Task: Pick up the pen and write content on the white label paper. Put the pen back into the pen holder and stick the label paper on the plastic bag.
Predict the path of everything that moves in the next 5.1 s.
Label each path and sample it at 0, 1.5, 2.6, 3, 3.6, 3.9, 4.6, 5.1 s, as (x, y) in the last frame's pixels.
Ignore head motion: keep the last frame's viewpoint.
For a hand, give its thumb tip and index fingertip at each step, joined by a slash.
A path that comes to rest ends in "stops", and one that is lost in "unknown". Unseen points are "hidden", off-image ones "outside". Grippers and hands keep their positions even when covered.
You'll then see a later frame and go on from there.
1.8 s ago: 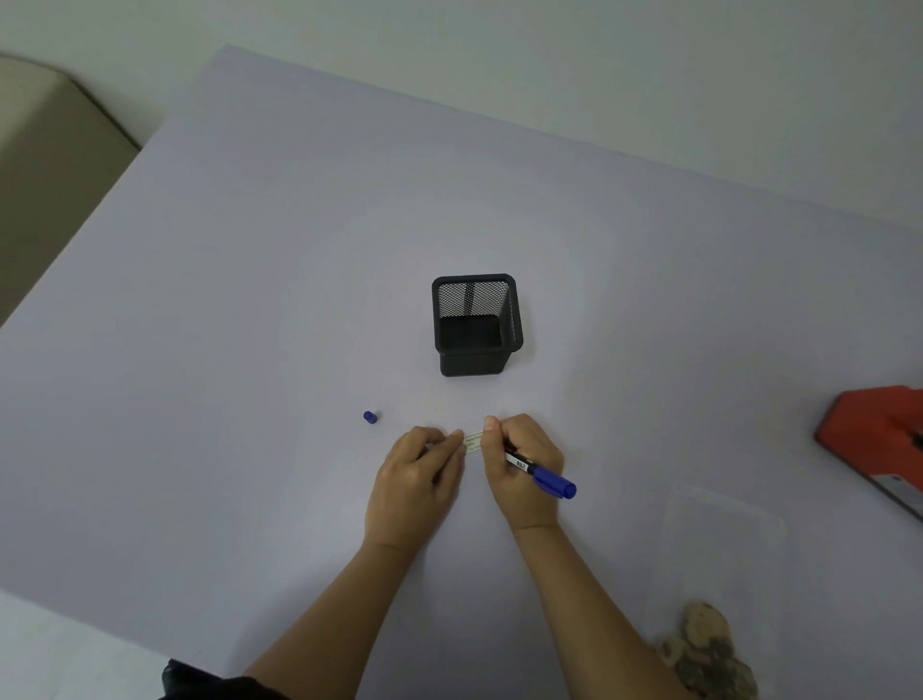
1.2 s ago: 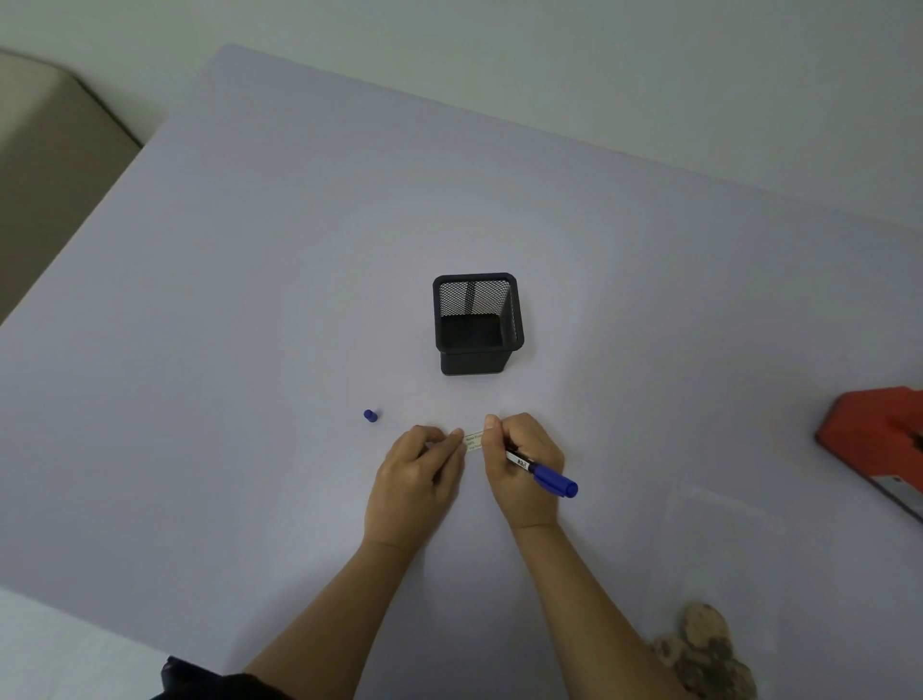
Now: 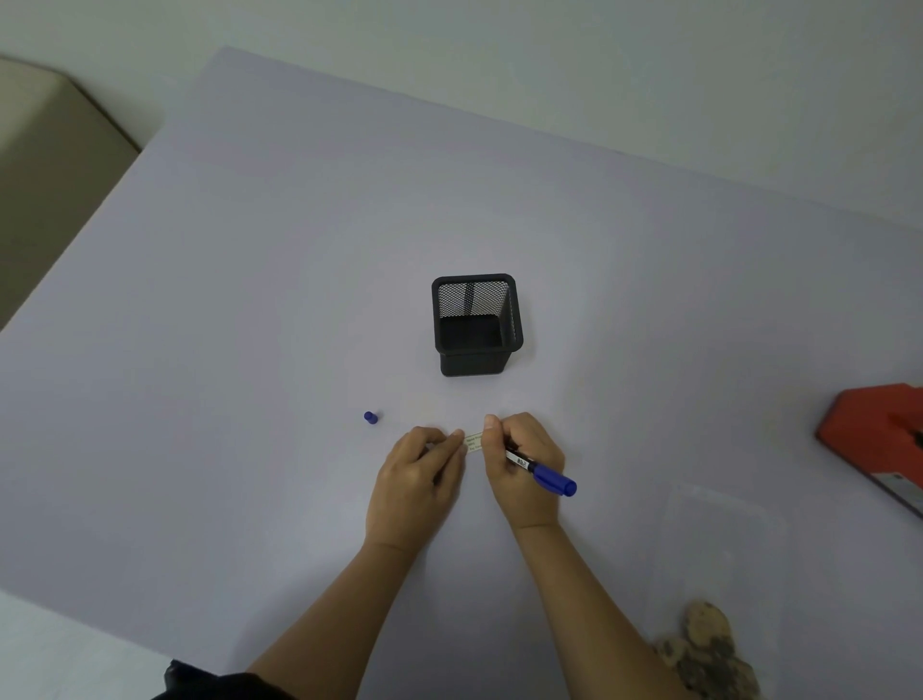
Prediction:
blue marker pen: (529, 466) (527, 465) (535, 462) (537, 457) (583, 497) (593, 493) (619, 483) (611, 462)
small blue pen cap: (371, 417) (371, 417) (371, 417) (371, 417) (371, 417) (371, 417) (412, 421) (493, 456)
left hand: (459, 447)/(456, 434) (459, 447)/(454, 435) (462, 446)/(457, 434) (462, 447)/(457, 434) (454, 452)/(457, 437) (354, 447)/(344, 402) (409, 429)/(421, 414) (478, 446)/(495, 447)
right hand: (497, 415)/(502, 446) (490, 419)/(499, 451) (502, 414)/(504, 446) (502, 412)/(506, 445) (536, 454)/(527, 489) (575, 469)/(552, 479) (602, 458)/(589, 478) (599, 443)/(580, 460)

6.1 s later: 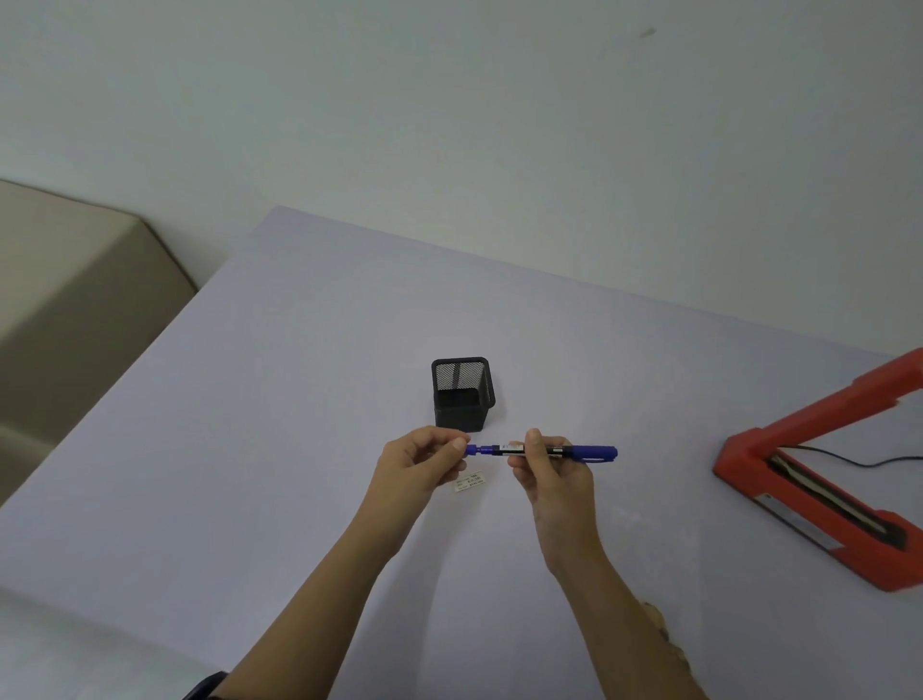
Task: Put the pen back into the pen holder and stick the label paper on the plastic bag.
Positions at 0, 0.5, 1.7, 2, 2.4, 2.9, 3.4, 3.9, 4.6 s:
blue marker pen: (545, 452) (533, 440) (468, 383) stops
left hand: (458, 438)/(471, 435) (457, 430)/(470, 434) (440, 457)/(433, 447) (456, 487)/(451, 479) (458, 469)/(456, 465) (447, 496)/(444, 471) (436, 502)/(433, 479) (448, 491)/(448, 478) (444, 494)/(444, 479)
right hand: (530, 431)/(520, 440) (506, 422)/(500, 430) (509, 433)/(505, 419) (477, 480)/(476, 465) (482, 464)/(472, 462) (479, 482)/(467, 472) (478, 489)/(468, 480) (487, 489)/(478, 479) (487, 491)/(476, 481)

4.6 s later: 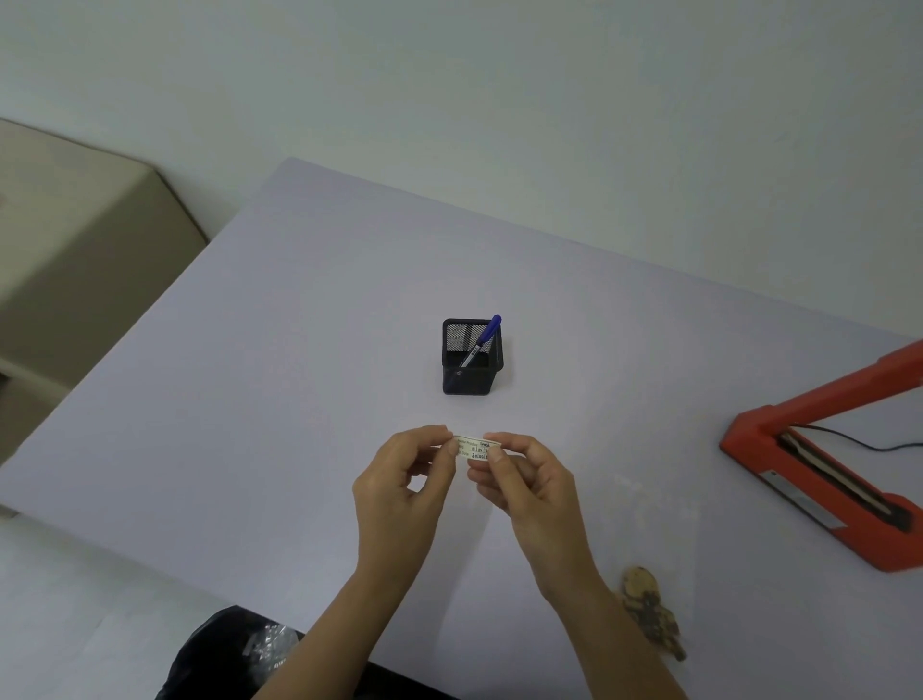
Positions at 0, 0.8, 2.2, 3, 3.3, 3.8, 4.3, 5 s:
white label sticker: (475, 449) (471, 451) (415, 471) (666, 531) (665, 531) (664, 532) (670, 532) (675, 532)
left hand: (449, 449)/(449, 434) (459, 449)/(459, 444) (387, 473)/(390, 482) (639, 518)/(638, 522) (639, 515)/(639, 521) (643, 515)/(638, 508) (646, 548)/(633, 523) (652, 551)/(632, 515)
right hand: (492, 449)/(482, 438) (472, 453)/(470, 426) (457, 421)/(468, 416) (660, 547)/(673, 513) (669, 548)/(681, 516) (674, 534)/(679, 517) (675, 533)/(681, 515) (698, 547)/(696, 515)

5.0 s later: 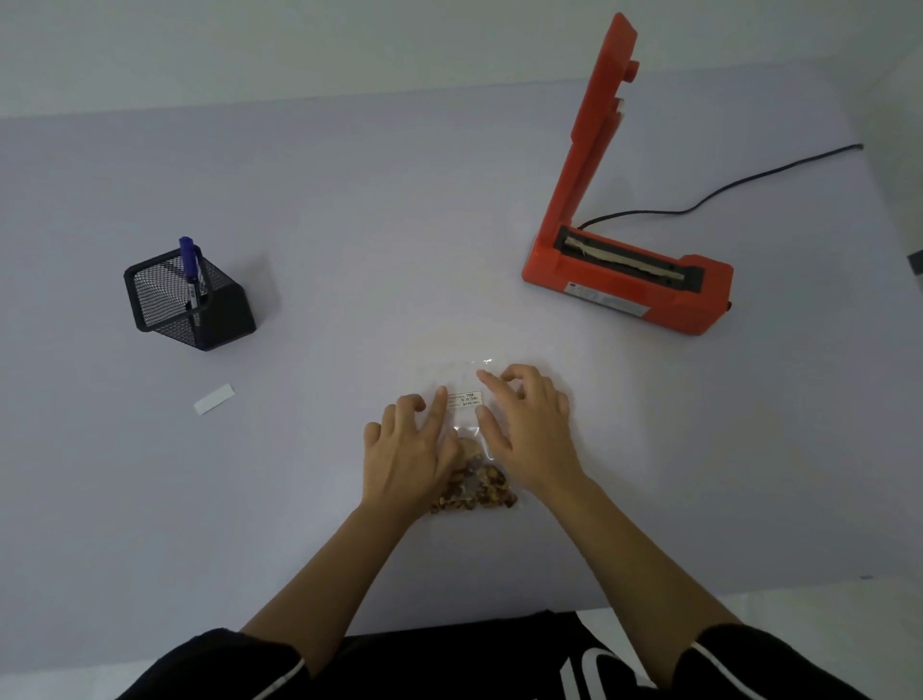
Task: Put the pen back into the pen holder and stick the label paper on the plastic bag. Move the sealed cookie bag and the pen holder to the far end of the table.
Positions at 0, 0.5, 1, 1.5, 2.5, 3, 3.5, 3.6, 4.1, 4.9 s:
blue marker pen: (192, 284) (192, 284) (192, 284) (192, 284) (192, 284) (192, 284) (192, 284) (192, 284) (195, 276) (315, 71)
white label sticker: (464, 400) (464, 400) (447, 397) (433, 391) (382, 177) (388, 127) stops
clear plastic bag of cookies: (467, 440) (467, 440) (447, 431) (440, 427) (384, 214) (391, 155) stops
black mesh pen holder: (190, 299) (190, 299) (190, 299) (190, 299) (190, 299) (190, 299) (190, 299) (190, 299) (185, 296) (309, 102)
left hand: (448, 427)/(434, 396) (445, 417)/(437, 376) (439, 414)/(434, 379) (368, 400)/(342, 366) (349, 242)/(333, 220) (362, 176)/(344, 158) (335, 166)/(306, 135) (299, 176)/(268, 138) (217, 294)/(140, 256) (328, 91)/(278, 53)
right hand: (483, 406)/(484, 372) (477, 425)/(479, 374) (467, 413)/(459, 367) (473, 395)/(469, 351) (400, 260)/(436, 213) (396, 184)/(426, 150) (385, 194)/(407, 157) (366, 218)/(384, 182) (323, 327)/(339, 282) (353, 295)/(376, 251)

